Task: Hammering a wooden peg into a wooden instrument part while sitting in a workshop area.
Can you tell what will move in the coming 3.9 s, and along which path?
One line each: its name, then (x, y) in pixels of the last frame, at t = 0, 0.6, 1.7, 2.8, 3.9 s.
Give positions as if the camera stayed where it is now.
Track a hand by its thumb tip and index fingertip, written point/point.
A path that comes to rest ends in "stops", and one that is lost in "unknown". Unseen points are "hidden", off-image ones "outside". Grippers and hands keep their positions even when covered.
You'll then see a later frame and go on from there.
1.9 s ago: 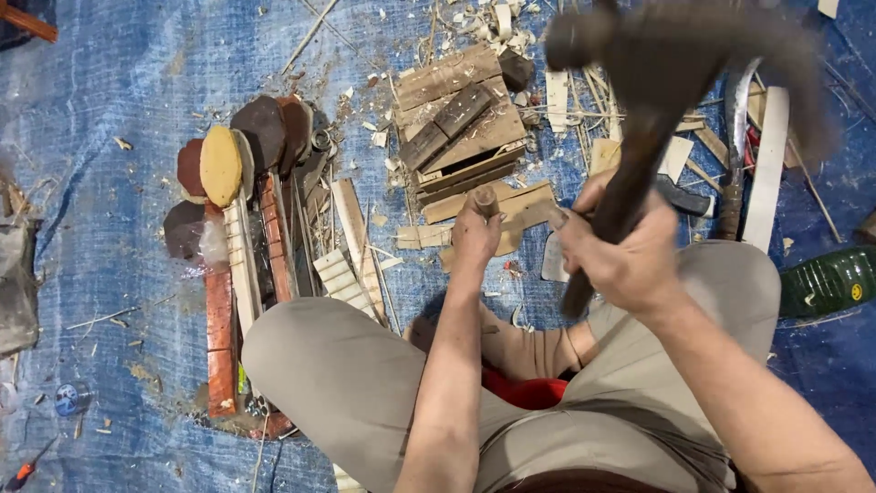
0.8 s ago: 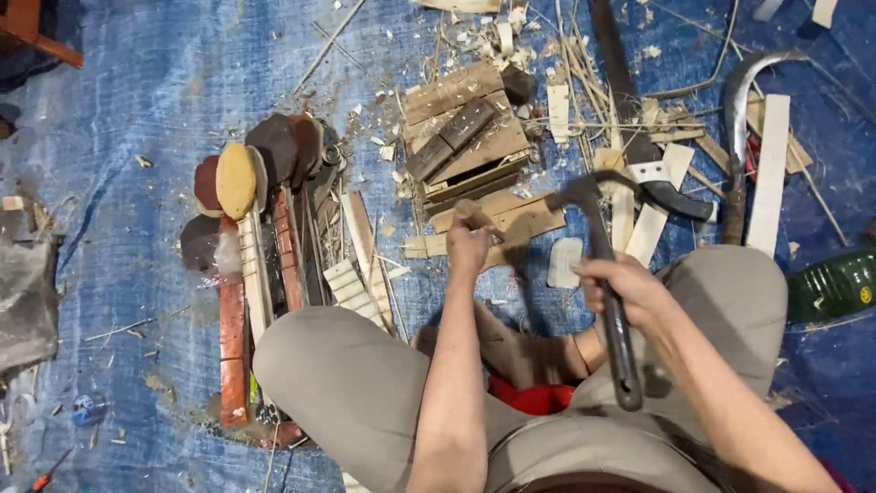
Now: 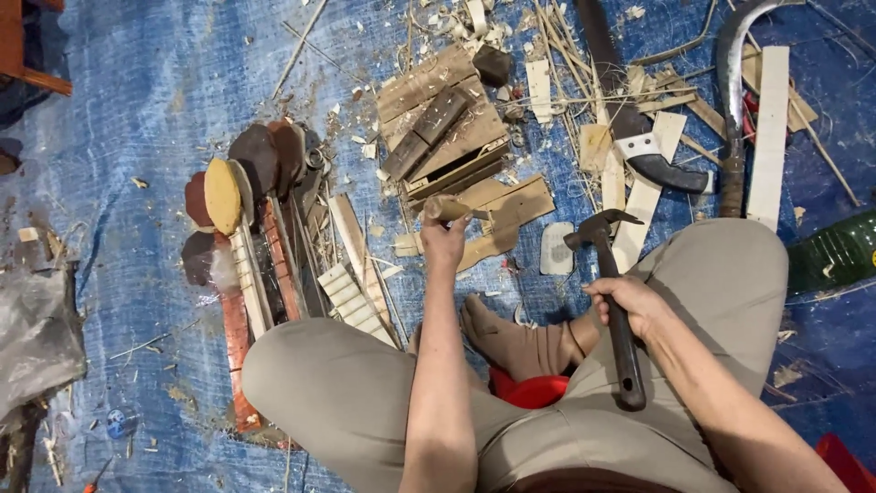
claw hammer with dark handle: (615, 290) (615, 292) (521, 238) (613, 258) (633, 287)
chisel with wooden handle: (454, 211) (465, 213) (473, 204) (433, 173) (749, 238)
left hand: (471, 213)/(453, 198) (479, 218)/(465, 200) (483, 208)/(473, 204) (461, 183)/(447, 176) (476, 239)/(481, 236)
right hand: (586, 292)/(593, 294) (588, 291)/(593, 294) (515, 249)/(521, 228) (623, 277)/(626, 257) (747, 243)/(718, 237)

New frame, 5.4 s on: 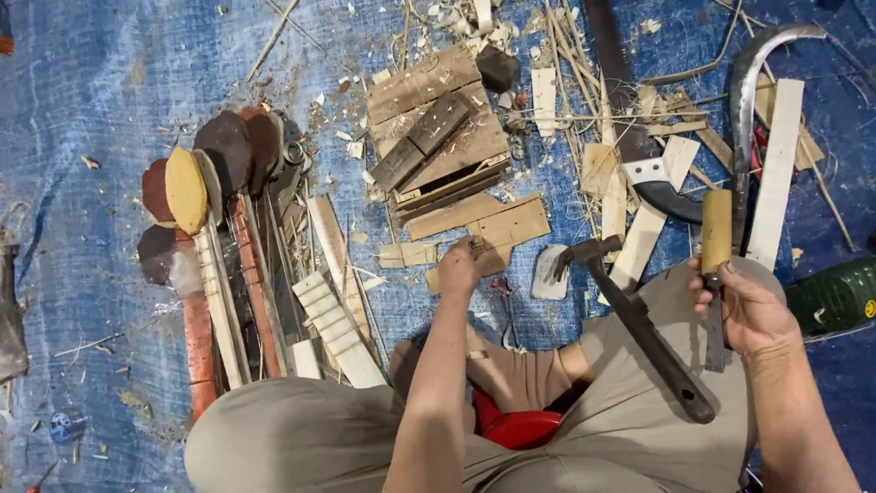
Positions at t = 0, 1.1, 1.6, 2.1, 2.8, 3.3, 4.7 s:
chisel with wooden handle: (716, 270) (709, 272) (707, 269) (703, 269) (589, 262) (452, 215) (456, 222)
left hand: (492, 252)/(476, 240) (481, 247)/(474, 254) (478, 243)/(471, 241) (474, 249)/(473, 255) (549, 234)/(546, 218) (458, 221)/(433, 187) (459, 235)/(469, 209)
right hand: (720, 267)/(690, 263) (713, 269)/(684, 265) (708, 270)/(681, 265) (704, 269)/(678, 265) (588, 272)/(581, 267) (616, 297)/(629, 273) (605, 304)/(611, 287)

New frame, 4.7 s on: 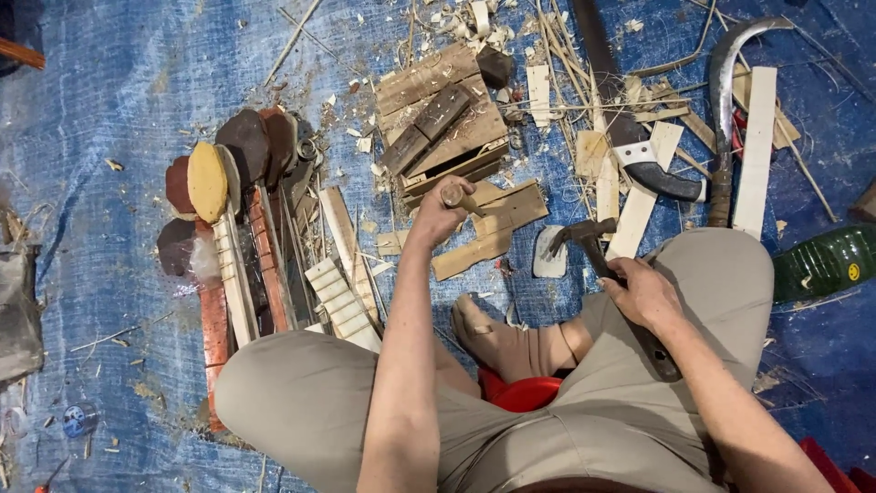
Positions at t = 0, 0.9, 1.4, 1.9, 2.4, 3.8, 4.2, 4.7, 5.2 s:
claw hammer with dark handle: (619, 289) (621, 291) (621, 289) (615, 291) (541, 214) (660, 190) (577, 252) (610, 300) (603, 302)
chisel with wooden handle: (461, 201) (454, 194) (462, 193) (468, 195) (468, 194) (471, 186) (467, 191) (452, 198) (460, 204)
left hand: (464, 214)/(473, 189) (465, 204)/(465, 182) (470, 203)/(476, 181) (479, 207)/(485, 186) (478, 203)/(484, 181) (484, 202)/(488, 178) (478, 196)/(479, 180) (466, 200)/(449, 187) (475, 207)/(466, 188)
right hand: (606, 279)/(611, 264) (603, 278)/(610, 263) (605, 276)/(610, 263) (595, 286)/(607, 263) (540, 253)/(526, 227) (496, 215)/(531, 241) (545, 245)/(560, 250) (580, 293)/(590, 299) (571, 295)/(579, 300)

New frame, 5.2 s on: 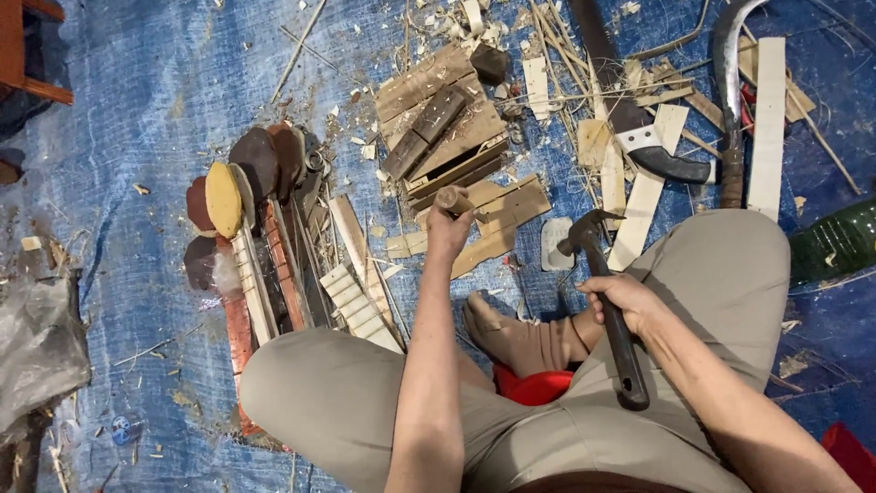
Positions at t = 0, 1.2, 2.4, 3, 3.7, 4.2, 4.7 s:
claw hammer with dark handle: (608, 294) (605, 295) (519, 219) (509, 149) (589, 284) (573, 272) (554, 266)
chisel with wooden handle: (458, 205) (454, 206) (465, 197) (466, 193) (466, 196) (460, 206) (443, 222)
left hand: (474, 208)/(464, 190) (470, 204)/(457, 189) (483, 203)/(474, 192) (482, 204)/(469, 186) (480, 202)/(453, 183) (477, 210)/(463, 190) (455, 225)/(440, 208)
right hand: (577, 289)/(586, 293) (577, 291)/(585, 294) (491, 265)/(504, 262) (501, 219)/(506, 201) (559, 284)/(571, 284) (548, 269)/(556, 272) (531, 267)/(537, 274)

